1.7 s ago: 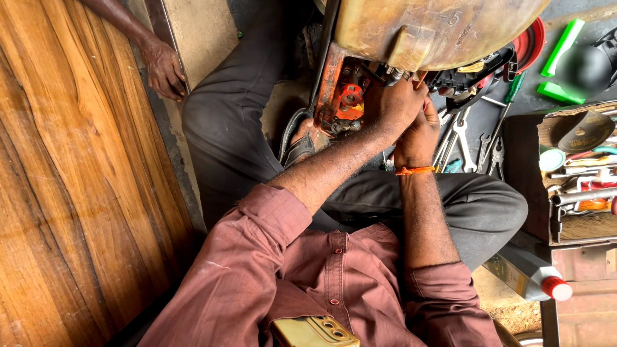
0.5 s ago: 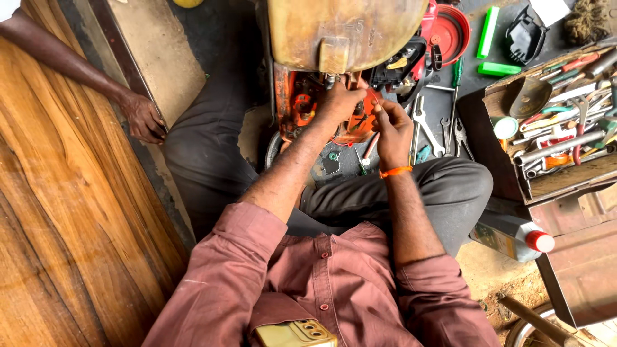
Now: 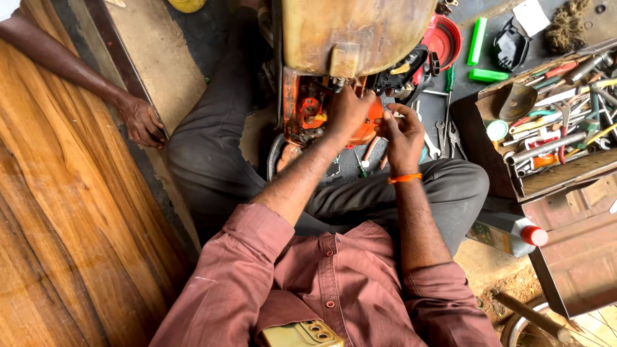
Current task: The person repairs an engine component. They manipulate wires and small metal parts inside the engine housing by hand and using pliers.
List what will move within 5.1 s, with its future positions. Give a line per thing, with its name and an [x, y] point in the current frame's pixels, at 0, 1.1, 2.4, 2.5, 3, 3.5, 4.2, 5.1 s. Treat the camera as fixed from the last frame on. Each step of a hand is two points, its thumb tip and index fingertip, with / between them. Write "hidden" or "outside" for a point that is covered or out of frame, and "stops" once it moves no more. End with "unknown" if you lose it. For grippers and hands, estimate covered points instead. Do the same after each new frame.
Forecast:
thin red wire: [380, 112] [383, 120] [380, 117] [384, 115] [380, 110] [375, 103] [376, 98] [372, 96]
black wire with metal terminal: hidden [364, 92] [372, 101] [374, 101] hidden hidden hidden hidden
left hand: [373, 91]/[357, 92] [371, 122]/[377, 113] [368, 98]/[355, 79] [371, 92]/[360, 76] [374, 80]/[362, 81] [373, 86]/[365, 93] stops
right hand: [388, 113]/[386, 112] [387, 125]/[395, 115] [396, 116]/[399, 113] [398, 116]/[402, 113] [394, 113]/[398, 111] [383, 104]/[388, 100] [379, 91]/[379, 92] [380, 88]/[375, 90]

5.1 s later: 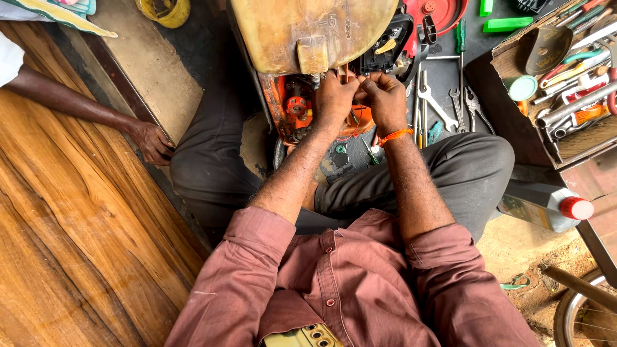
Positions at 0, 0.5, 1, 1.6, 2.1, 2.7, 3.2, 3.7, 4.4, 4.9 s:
right hand: [364, 78]/[361, 81] [366, 79]/[367, 77] [368, 80]/[366, 81] [364, 83]/[364, 82] [367, 81]/[365, 83] [364, 86]/[364, 84] [369, 80]/[367, 82] [368, 80]/[364, 81] [366, 80]/[364, 89] [372, 87]/[375, 81]

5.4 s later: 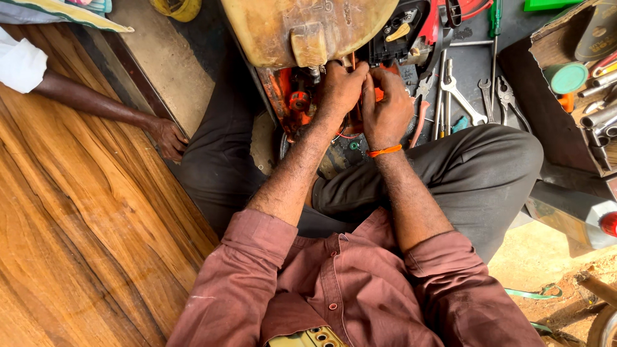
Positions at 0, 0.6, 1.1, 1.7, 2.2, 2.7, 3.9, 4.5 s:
left hand: [366, 66]/[356, 73] [367, 68]/[364, 78] [362, 70]/[359, 77] [366, 70]/[358, 75] [364, 70]/[357, 75] [370, 80]/[359, 75] [365, 73]/[353, 73] [362, 71]/[356, 82]

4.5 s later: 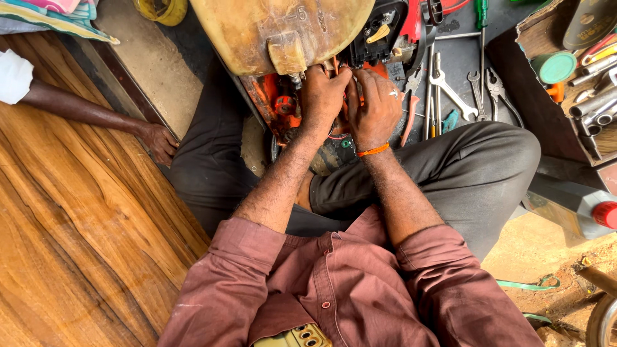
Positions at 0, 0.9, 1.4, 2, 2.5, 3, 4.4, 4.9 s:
pliers with pink-orange handles: [412, 91] [412, 91] [412, 91] [412, 91] [412, 91] [407, 93] [370, 106] [368, 106]
thin red wire: [349, 83] [354, 80] [353, 98] [351, 97] [352, 102] [347, 102] [355, 92] [355, 92]
right hand: [350, 78]/[359, 71] [356, 80]/[363, 75] [368, 78]/[362, 82] [358, 84]/[365, 79] [364, 77]/[361, 81] [397, 110]/[427, 103] [374, 136]/[385, 113] [370, 134]/[385, 120]

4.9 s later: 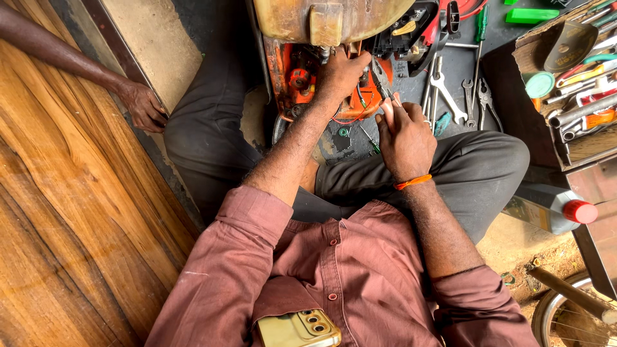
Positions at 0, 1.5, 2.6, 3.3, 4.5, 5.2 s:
pliers with pink-orange handles: [385, 90] [385, 92] [387, 95] [390, 94] [407, 89] [407, 89]
right hand: [379, 120]/[393, 109] [380, 119]/[392, 110] [385, 124]/[398, 108] [387, 125]/[398, 106] [381, 94]/[392, 86] [369, 72]/[374, 73]

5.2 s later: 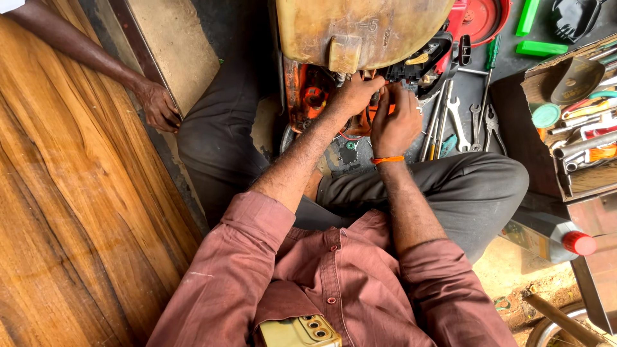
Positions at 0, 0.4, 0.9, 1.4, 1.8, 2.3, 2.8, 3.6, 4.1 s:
thin red wire: [379, 90] [375, 90] [383, 88] [379, 124] [382, 118] [379, 96] [381, 96] [384, 100] [381, 95]
black wire with metal terminal: [367, 116] [367, 116] [367, 116] [378, 104] [378, 98] stops
left hand: [382, 82]/[373, 84] [378, 82]/[366, 82] [379, 83]/[370, 89] [376, 103]/[360, 92] [383, 107]/[382, 115] [378, 107]/[377, 109] stops
right hand: [383, 90]/[388, 91] [390, 95]/[392, 94] [389, 86]/[384, 91] [379, 122]/[376, 127] [377, 121]/[373, 126] [386, 85]/[380, 83] [389, 79]/[385, 84] stops

